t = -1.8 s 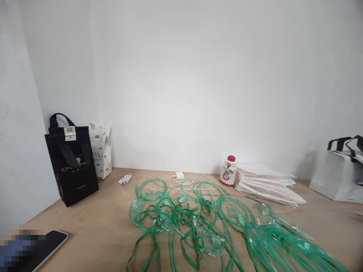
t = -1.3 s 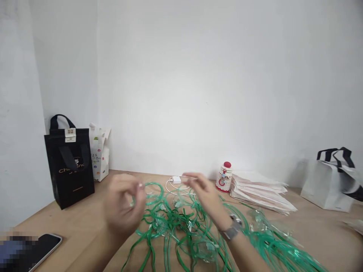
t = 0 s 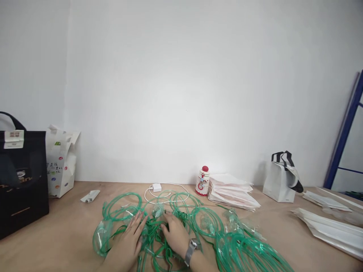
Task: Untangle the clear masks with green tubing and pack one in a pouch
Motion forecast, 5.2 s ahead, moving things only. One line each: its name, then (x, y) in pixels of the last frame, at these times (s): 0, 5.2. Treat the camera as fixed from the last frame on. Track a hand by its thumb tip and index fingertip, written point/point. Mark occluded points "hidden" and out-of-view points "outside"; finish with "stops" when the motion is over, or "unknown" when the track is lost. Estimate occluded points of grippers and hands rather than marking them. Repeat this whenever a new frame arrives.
right hand: (161, 226)/(160, 215) (194, 252)/(186, 237)

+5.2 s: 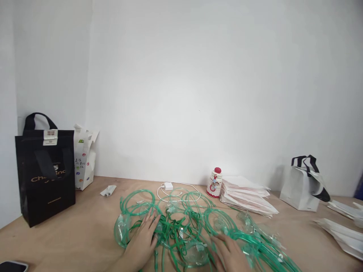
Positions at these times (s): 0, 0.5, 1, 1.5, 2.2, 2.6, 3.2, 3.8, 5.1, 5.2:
clear oxygen mask: (196, 255) (191, 246) (186, 237) (169, 216) (177, 214) (178, 216) (175, 197) (156, 198) (152, 198) (152, 196)
clear oxygen mask with green tubing: hidden hidden hidden hidden (155, 236) (156, 228) (156, 219) (155, 227) stops
left hand: (151, 234)/(161, 216) (147, 235)/(163, 216) (150, 237)/(164, 220) (158, 231)/(161, 215) (155, 239)/(162, 227) (150, 224)/(157, 212) (152, 209)/(156, 201) (160, 194)/(162, 194) (154, 180)/(164, 190) (154, 180)/(160, 185)

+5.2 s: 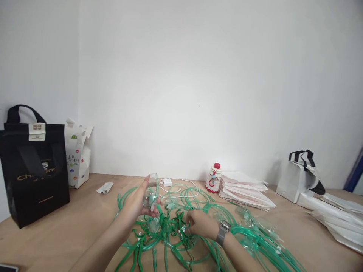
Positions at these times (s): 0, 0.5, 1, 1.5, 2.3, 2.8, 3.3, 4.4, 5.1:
clear oxygen mask: (151, 192) (146, 188) (155, 185) (155, 187) (158, 188) (166, 189) (172, 201) (163, 185) (162, 186)
left hand: (152, 175)/(159, 181) (143, 175)/(160, 181) (159, 175)/(161, 180) (155, 172)/(168, 178) (154, 183)/(163, 183) (167, 189)/(168, 190) (180, 207)/(168, 195) (169, 183)/(167, 179) (170, 185)/(169, 181)
right hand: (183, 223)/(186, 223) (182, 229)/(185, 229) (184, 232)/(186, 230) (181, 229)/(183, 229) (187, 198)/(186, 197) (188, 223)/(187, 217) (174, 240)/(176, 225) (174, 242)/(174, 230) (172, 242)/(174, 235)

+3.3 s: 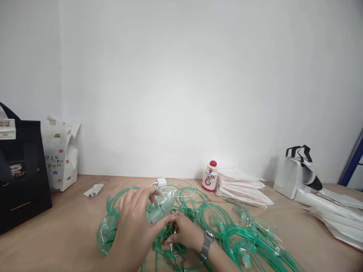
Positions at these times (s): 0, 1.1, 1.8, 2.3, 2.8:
clear oxygen mask: (161, 205) (149, 188) stops
metal nose clip: (171, 247) hidden hidden (174, 224) (176, 221)
left hand: (170, 212)/(157, 198) (156, 185)/(156, 180) (157, 187)/(158, 182) (159, 189)/(156, 188) (159, 189)/(157, 184)
right hand: (167, 246)/(170, 229) (167, 248)/(167, 234) (164, 248)/(166, 241) (168, 210)/(169, 212) (170, 209)/(170, 212)

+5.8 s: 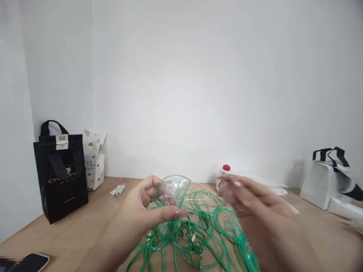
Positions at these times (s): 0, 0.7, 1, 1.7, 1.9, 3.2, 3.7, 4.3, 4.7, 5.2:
clear oxygen mask: (172, 193) (177, 210) (171, 203) (176, 199) (176, 199) (172, 201) (173, 203) (171, 209) (170, 204) (179, 207)
left hand: (185, 208)/(170, 196) (198, 223)/(182, 212) (185, 215)/(168, 208) (192, 210)/(178, 201) (191, 210)/(181, 200) (185, 203)/(177, 195) (186, 207)/(181, 195) (179, 193)/(175, 201) (172, 187)/(172, 195) (173, 196)/(175, 200)
right hand: (235, 187)/(223, 180) (205, 174)/(197, 175) (198, 176)/(187, 167) (188, 180)/(183, 179) (191, 179)/(183, 178) (184, 189)/(191, 186) (187, 192)/(197, 189) (180, 186)/(179, 189) (187, 176)/(181, 189) (184, 187)/(184, 198)

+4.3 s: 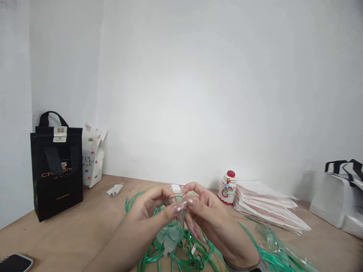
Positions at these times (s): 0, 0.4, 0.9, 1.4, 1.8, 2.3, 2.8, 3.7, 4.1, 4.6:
clear oxygen mask: (175, 221) (173, 214) (184, 218) (182, 219) (184, 219) (186, 218) (184, 222) (185, 226) (183, 221) (189, 221)
metal nose clip: (182, 204) (182, 199) (184, 204) (184, 206) (186, 207) (188, 207) (188, 215) (187, 218) (181, 203) (188, 213)
left hand: (185, 201)/(180, 211) (177, 193)/(176, 203) (177, 204)/(180, 209) (180, 207)/(175, 221) (182, 208)/(181, 224) (185, 210)/(185, 221) (188, 213)/(185, 228) (189, 215)/(184, 226) (186, 212)/(183, 222) (189, 219)/(188, 226)
right hand: (187, 193)/(184, 196) (194, 181)/(187, 196) (191, 194)/(190, 207) (190, 195)/(188, 206) (194, 191)/(192, 211) (195, 186)/(192, 209) (187, 195)/(187, 214) (187, 197)/(192, 217) (186, 189)/(186, 208) (191, 189)/(192, 212)

